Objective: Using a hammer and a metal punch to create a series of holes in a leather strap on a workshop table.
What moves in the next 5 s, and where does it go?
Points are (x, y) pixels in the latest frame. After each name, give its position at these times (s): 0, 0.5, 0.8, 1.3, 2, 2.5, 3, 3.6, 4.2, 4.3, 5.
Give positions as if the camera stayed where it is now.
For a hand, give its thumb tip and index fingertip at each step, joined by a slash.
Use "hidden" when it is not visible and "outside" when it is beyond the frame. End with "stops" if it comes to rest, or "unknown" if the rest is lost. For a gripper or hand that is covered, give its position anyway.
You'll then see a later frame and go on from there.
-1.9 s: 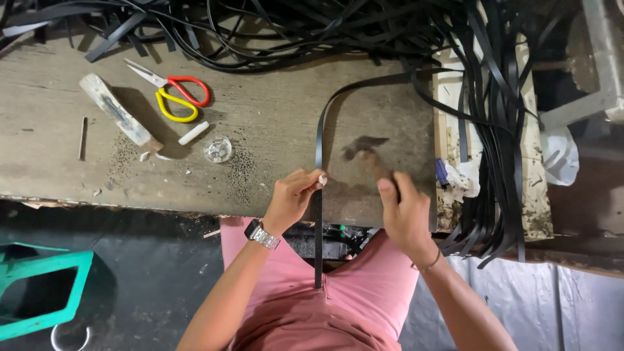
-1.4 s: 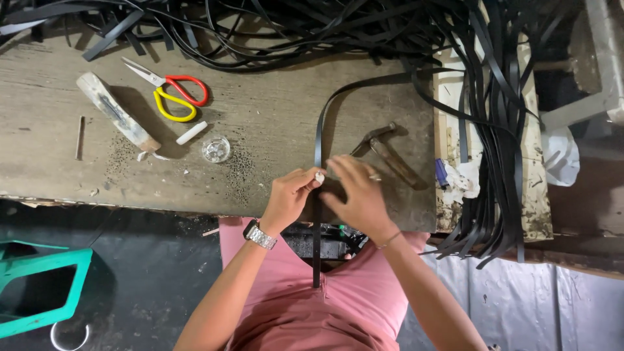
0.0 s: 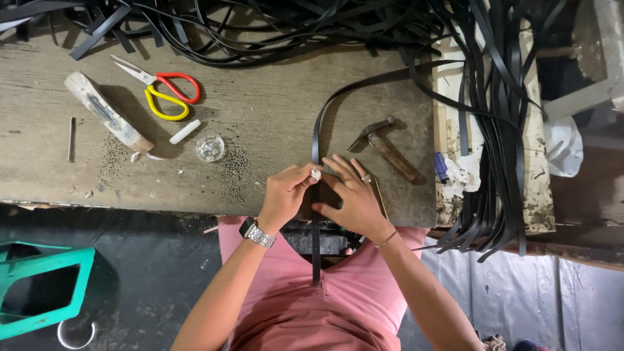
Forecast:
claw hammer with wooden handle: (387, 151) (386, 146) (350, 181) (356, 171) (389, 149) (389, 149) (389, 149) (389, 149) (375, 162) (368, 174) (377, 154)
metal hole punch wrapped in white tape: (316, 175) (317, 177) (318, 179) (319, 180) (308, 167) (308, 162) (309, 161) (317, 170) (321, 174) stops
left hand: (316, 176)/(322, 169) (315, 178)/(322, 174) (313, 179)/(320, 170) (316, 181)/(321, 173) (308, 166)/(315, 164) (307, 164)/(305, 152) (308, 165)/(307, 152) (317, 172)/(323, 165) (318, 175)/(327, 169) stops
right hand: (309, 204)/(319, 176) (378, 161)/(395, 158) (347, 203)/(364, 192) (361, 191)/(369, 194) (308, 203)/(320, 168) (308, 210)/(319, 173) (309, 210)/(319, 173) (318, 203)/(328, 170) (377, 182)/(390, 190) (369, 195)/(382, 204) (376, 172)/(388, 168)

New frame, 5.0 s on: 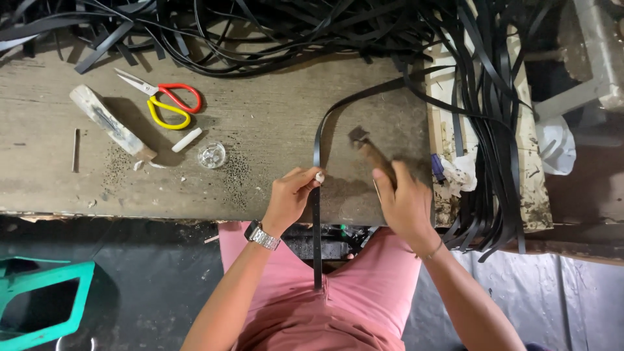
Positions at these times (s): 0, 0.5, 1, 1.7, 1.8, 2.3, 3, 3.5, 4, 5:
claw hammer with wooden handle: (373, 156) (385, 150) (385, 150) (385, 150) (385, 150) (385, 142) (350, 169) (373, 142) (378, 150) (378, 150)
metal hole punch wrapped in white tape: (320, 177) (318, 176) (306, 156) (312, 162) (314, 165) (319, 166) (319, 169) (317, 165) (294, 158) (288, 152)
black leather strap: (320, 130) (320, 130) (319, 127) (321, 127) (320, 127) (320, 127) (320, 127) (320, 127) (320, 127) (337, 124)
left hand: (316, 180)/(323, 173) (316, 177)/(322, 169) (304, 157)/(303, 144) (313, 162)/(316, 150) (314, 164)/(317, 152) (317, 168)/(323, 159) (315, 171)/(320, 161) (315, 168)/(320, 159) (286, 156)/(297, 146) (291, 160)/(284, 146)
right hand: (374, 173)/(385, 169) (313, 195)/(320, 162) (314, 200)/(318, 169) (315, 201)/(323, 176) (325, 186)/(328, 169) (379, 158)/(394, 154) (346, 189)/(360, 185) (361, 167)/(367, 145) (309, 191)/(318, 160) (340, 170)/(342, 150)

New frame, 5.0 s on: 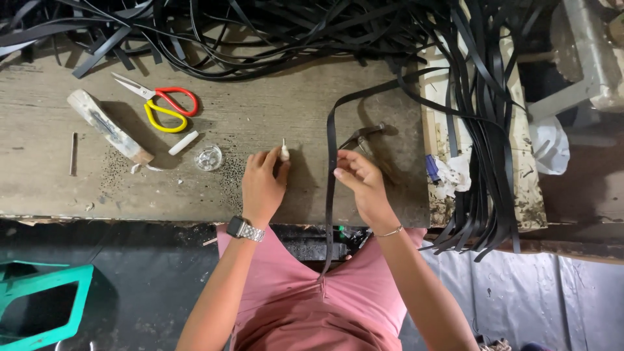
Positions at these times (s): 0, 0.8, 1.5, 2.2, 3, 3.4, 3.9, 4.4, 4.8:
black leather strap: (331, 127) (334, 126) (364, 133) outside hidden hidden hidden hidden hidden
black leather strap: hidden hidden hidden hidden hidden (507, 214) (480, 142) (343, 102) (322, 105)
left hand: (287, 163)/(280, 148) (321, 217)/(326, 210) (328, 134)/(364, 142) outside (468, 216)/(481, 219) (484, 231)/(490, 230) (449, 229)/(446, 220) (339, 218)/(345, 221) (332, 207)/(328, 206)
right hand: (334, 172)/(337, 152) (344, 169)/(348, 150) (402, 213)/(400, 190) outside (499, 223)/(512, 214) (518, 219)/(512, 218) (462, 181)/(451, 174) (327, 123)/(338, 101) (318, 132)/(317, 111)

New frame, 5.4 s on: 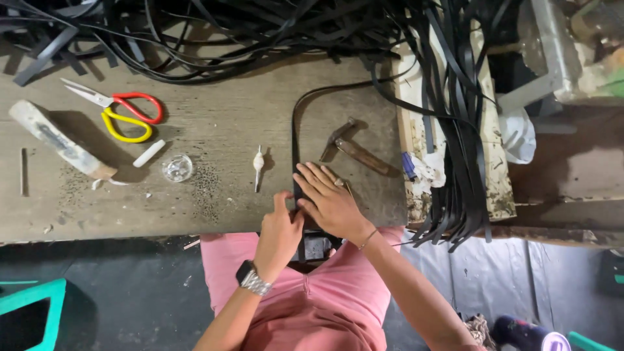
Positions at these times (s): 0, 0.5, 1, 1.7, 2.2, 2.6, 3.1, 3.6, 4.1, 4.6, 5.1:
claw hammer with wooden handle: (357, 152) (357, 152) (357, 152) (357, 152) (357, 152) (357, 152) (357, 152) (355, 154) (351, 191) (362, 150) (360, 149)
metal hole punch wrapped in white tape: (258, 165) (258, 163) (280, 170) (287, 179) (289, 179) (289, 179) (294, 189) (297, 189) (298, 190) (299, 189) (280, 175)
left hand: (301, 214)/(293, 200) (268, 164)/(250, 158) (280, 172)/(280, 159) (288, 179)/(289, 168) (287, 181)/(288, 171) (287, 182)/(289, 173) (295, 190)/(300, 184) (294, 190)/(302, 181) (293, 193)/(302, 182) (298, 195)/(303, 183) (283, 181)/(284, 179)
right hand: (297, 200)/(292, 175) (290, 208)/(291, 173) (289, 217)/(291, 173) (288, 217)/(294, 175) (288, 218)/(292, 172) (288, 218)/(292, 172) (294, 207)/(300, 175) (348, 171)/(361, 166) (353, 214)/(361, 213) (358, 160)/(369, 150) (290, 207)/(291, 175)

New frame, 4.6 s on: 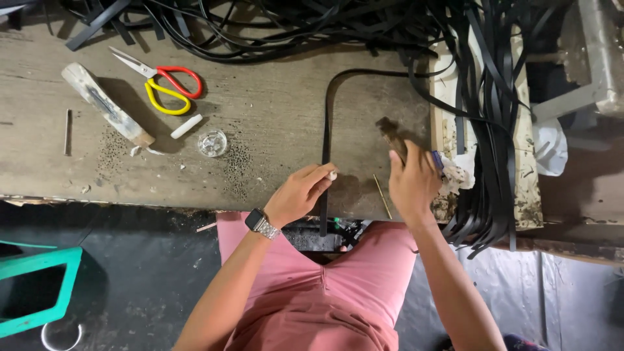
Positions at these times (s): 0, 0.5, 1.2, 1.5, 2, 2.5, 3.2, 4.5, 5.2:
metal hole punch wrapped in white tape: (331, 175) (315, 160) (320, 155) (323, 157) (325, 162) (329, 166) (332, 168) (331, 169) (322, 157)
thin brass rod: (382, 196) hidden hidden hidden (372, 184) (328, 128) (309, 95) stops
left hand: (332, 181)/(337, 170) (318, 166)/(318, 164) (323, 157)/(325, 146) (322, 162)/(325, 150) (322, 166)/(328, 151) (327, 170)/(331, 159) (326, 171)/(338, 161) (325, 173)/(336, 161) (322, 158)/(323, 145)
right hand: (392, 152)/(404, 144) (320, 193)/(324, 162) (323, 195)/(327, 166) (324, 195)/(328, 166) (375, 194)/(380, 187) (328, 132)/(331, 128) (391, 153)/(405, 142) (383, 158)/(396, 144) (324, 198)/(330, 163)

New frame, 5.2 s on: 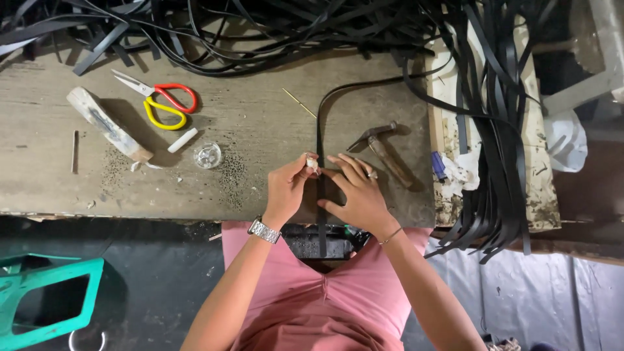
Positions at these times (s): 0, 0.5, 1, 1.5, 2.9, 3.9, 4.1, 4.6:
claw hammer with wooden handle: (385, 155) (385, 155) (391, 144) (368, 170) (391, 148) (386, 145) (352, 167) (354, 164)
metal hole punch wrapped in white tape: (312, 164) (316, 167) (324, 174) (325, 175) (311, 162) (324, 171) stops
left hand: (312, 165)/(312, 152) (316, 169)/(321, 159) (316, 176)/(328, 166) (316, 177)/(329, 170) (308, 162)/(316, 153) (318, 174)/(328, 165) stops
right hand: (317, 205)/(322, 170) (316, 203)/(323, 171) (390, 155)/(394, 157) (370, 188)/(378, 182) (318, 199)/(320, 169) (379, 162)/(392, 159) (354, 187)/(362, 179) (355, 181)/(364, 172)

